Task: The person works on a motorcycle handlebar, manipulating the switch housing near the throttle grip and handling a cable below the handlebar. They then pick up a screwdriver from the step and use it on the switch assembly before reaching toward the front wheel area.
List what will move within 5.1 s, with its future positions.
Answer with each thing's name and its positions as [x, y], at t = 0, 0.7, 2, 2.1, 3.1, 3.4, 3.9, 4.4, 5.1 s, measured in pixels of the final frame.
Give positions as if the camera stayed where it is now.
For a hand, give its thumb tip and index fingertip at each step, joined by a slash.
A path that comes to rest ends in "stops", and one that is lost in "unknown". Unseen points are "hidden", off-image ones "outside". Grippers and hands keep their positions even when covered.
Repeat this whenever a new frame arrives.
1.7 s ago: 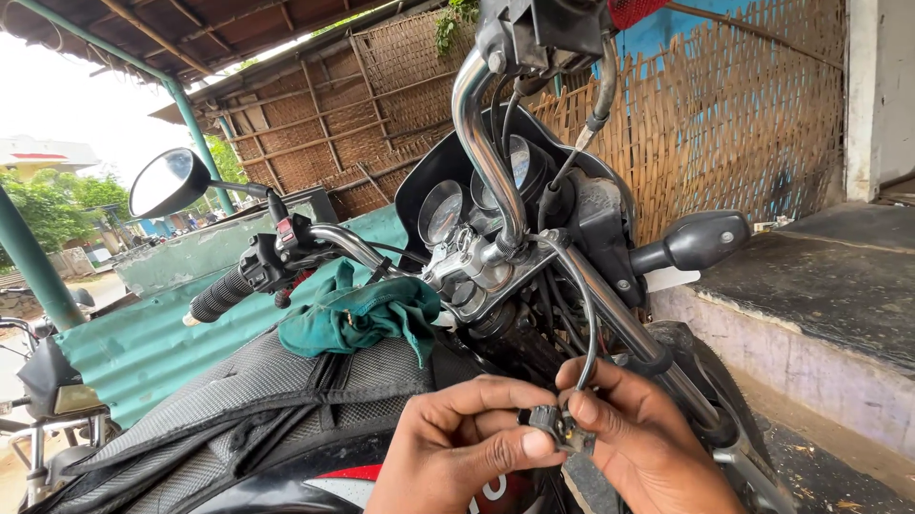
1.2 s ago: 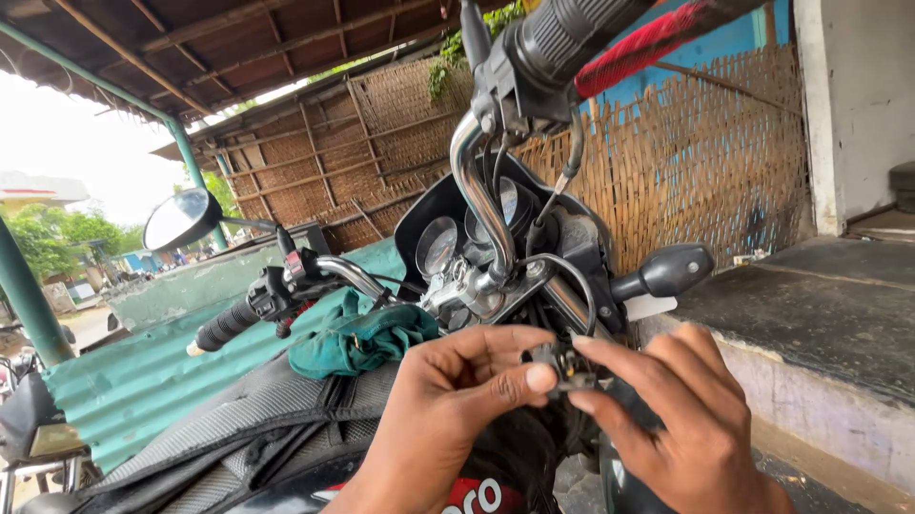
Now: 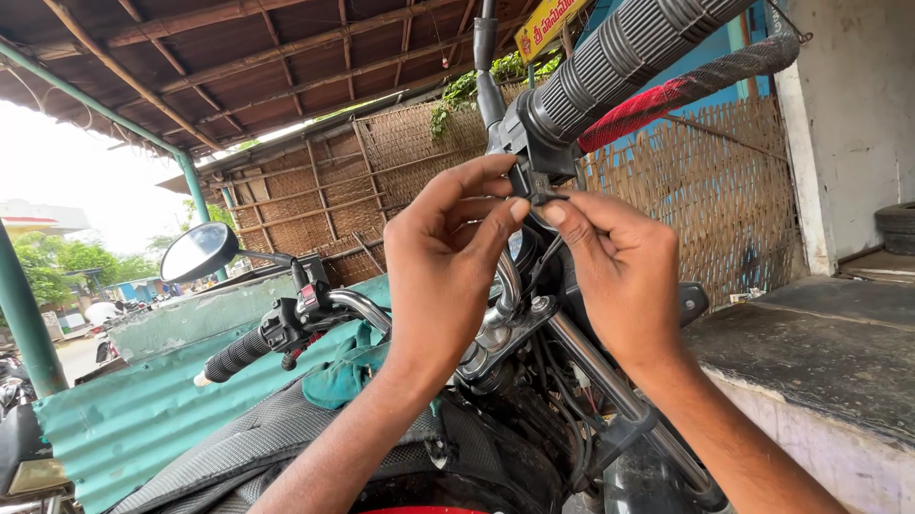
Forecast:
black switch housing half with cable: [535, 186] [556, 150] [574, 134] [572, 134] [582, 131] [586, 123] [583, 131] [587, 136] [597, 119]
left hand: [519, 207]/[509, 161] [534, 173]/[526, 126] [567, 169]/[575, 44] [566, 170]/[568, 50] [552, 169]/[557, 109] [558, 162]/[558, 112] [546, 163]/[544, 131] [580, 176]/[558, 115] [582, 155]/[564, 88]
right hand: [554, 211]/[548, 196] [583, 174]/[593, 187] [694, 300]/[660, 306] [673, 266]/[641, 264] [592, 172]/[603, 138] [589, 160]/[608, 157] [581, 170]/[599, 155] [612, 169]/[623, 157] [623, 149]/[647, 151]

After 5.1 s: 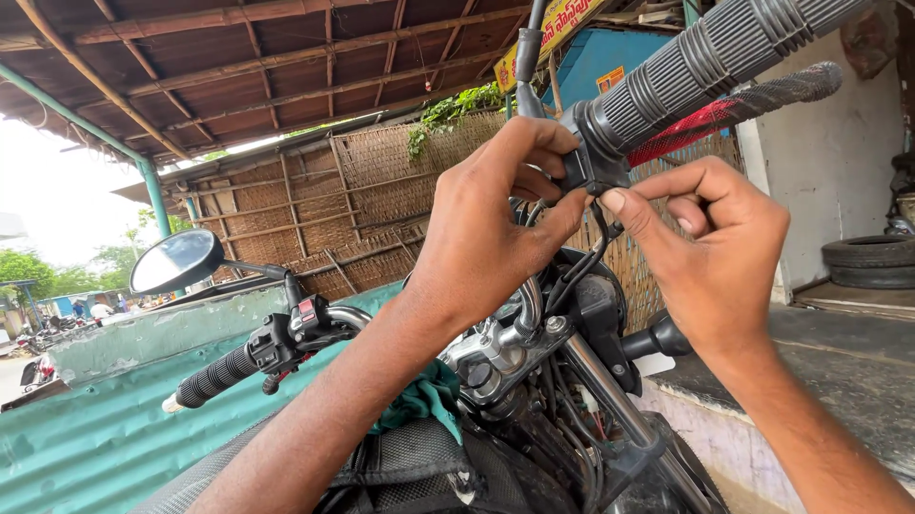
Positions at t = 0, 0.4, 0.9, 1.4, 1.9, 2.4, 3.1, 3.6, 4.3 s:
black switch housing half with cable: [593, 170] [586, 174] [578, 173] [563, 174] [564, 180] [572, 176] [579, 172] stops
small silver screw: hidden hidden hidden hidden hidden [617, 219] [591, 198] stops
left hand: [579, 205]/[563, 139] [573, 213]/[564, 134] [575, 207]/[581, 80] [558, 209]/[562, 96] [549, 216]/[565, 91] [568, 208]/[571, 97] [563, 208]/[573, 92] stops
right hand: [616, 198]/[639, 201] [602, 216]/[620, 172] [596, 204]/[615, 167] [680, 300]/[636, 282] [650, 398]/[625, 387] [625, 231]/[621, 206] [596, 213]/[601, 205] stops

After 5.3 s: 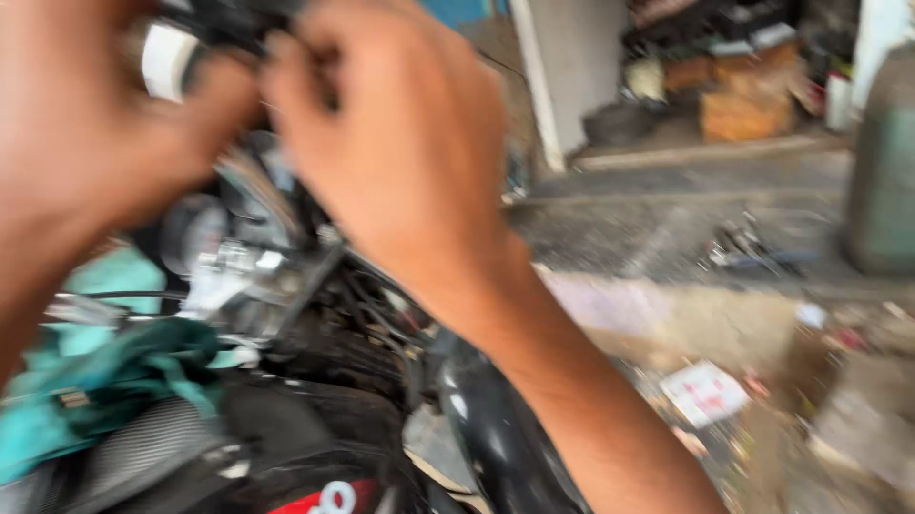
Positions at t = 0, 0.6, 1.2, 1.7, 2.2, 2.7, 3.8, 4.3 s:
black switch housing half with cable: [236, 20] outside [248, 6] outside outside outside stops
small silver screw: hidden [295, 34] [306, 55] [303, 81] [317, 105] [312, 40] [309, 35] [296, 27]
left hand: [249, 72]/[239, 11] [238, 65]/outside [283, 77]/outside [276, 85]/[259, 61] [302, 99]/[305, 118] [258, 46]/outside [266, 54]/outside [264, 46]/outside
right hand: [270, 41]/[296, 70] [312, 41]/[324, 78] [321, 68]/[327, 56] [315, 100]/[310, 86] [329, 122]/[322, 96] [325, 59]/[325, 38] [320, 47]/[320, 28] [303, 36]/[307, 25]

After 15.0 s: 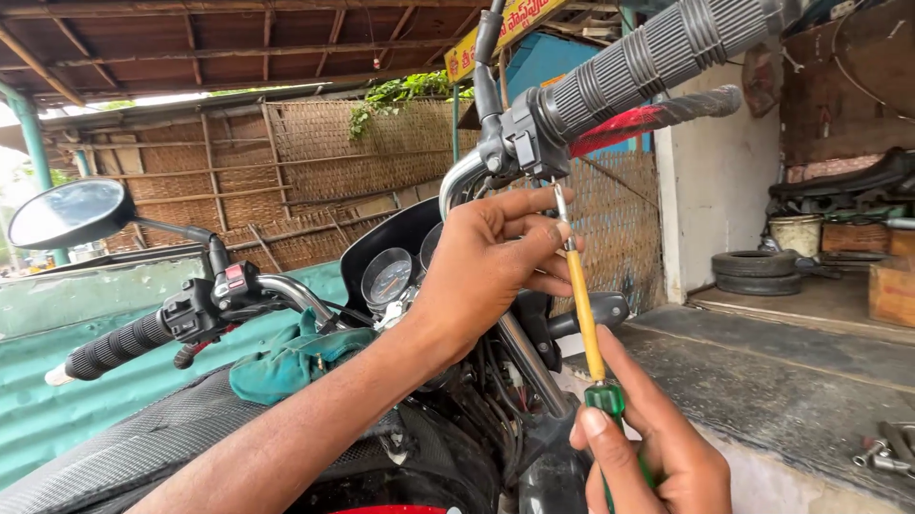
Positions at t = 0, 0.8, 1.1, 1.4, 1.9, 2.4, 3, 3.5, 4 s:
green and yellow screwdriver: [595, 363] [594, 354] [605, 352] [612, 350] [610, 338] [609, 333] [605, 324] [607, 326] [618, 328]
left hand: [559, 228]/[570, 200] [589, 230]/[602, 244] [593, 231]/[602, 252] [603, 249]/[601, 272] [599, 240]/[599, 263] [590, 221]/[599, 232] [597, 213]/[607, 210] [604, 206]/[610, 196] [597, 208]/[608, 206]
right hand: [590, 424]/[606, 345] [610, 388]/[590, 330] [641, 401]/[582, 345] [642, 403]/[617, 351] [630, 407]/[640, 335] [656, 368]/[592, 328] [619, 381]/[611, 329] [633, 376]/[622, 331] [660, 368]/[608, 331]

